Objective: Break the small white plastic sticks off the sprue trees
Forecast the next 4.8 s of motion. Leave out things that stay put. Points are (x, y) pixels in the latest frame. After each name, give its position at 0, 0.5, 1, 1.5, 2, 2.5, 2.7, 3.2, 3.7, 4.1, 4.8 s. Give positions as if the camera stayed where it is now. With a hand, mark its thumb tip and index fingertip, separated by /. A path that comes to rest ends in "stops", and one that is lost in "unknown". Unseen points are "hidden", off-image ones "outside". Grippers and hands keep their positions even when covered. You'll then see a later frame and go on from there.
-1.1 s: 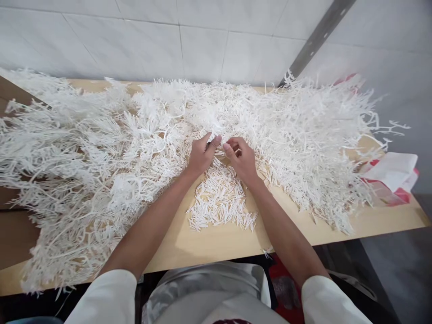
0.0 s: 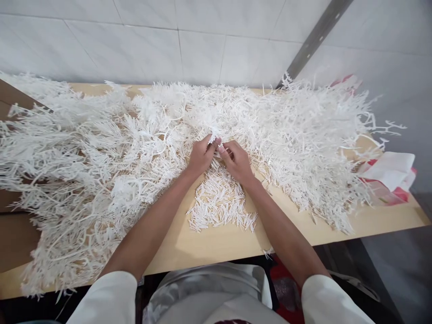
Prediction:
white plastic sprue tree: (213, 131) (209, 126) (210, 129) (213, 133) (207, 128) (217, 133) (207, 125) (216, 134) (219, 142) (221, 142) (223, 142)
left hand: (222, 138)/(211, 150) (217, 134)/(208, 146) (217, 135)/(211, 145) (223, 139)/(212, 150) (216, 134)/(213, 143) (226, 142)/(216, 150) (217, 135)/(210, 144) (225, 143)/(213, 153) (228, 149)/(214, 159) (231, 149)/(214, 159) (226, 146)/(217, 160)
right hand: (219, 149)/(222, 151) (208, 179)/(217, 188) (226, 144)/(225, 144) (221, 152)/(224, 159) (229, 145)/(233, 153) (222, 151)/(228, 159) (222, 160)/(231, 166) (230, 143)/(234, 141) (234, 141)/(228, 145) (232, 140)/(230, 142) (238, 136)/(233, 144)

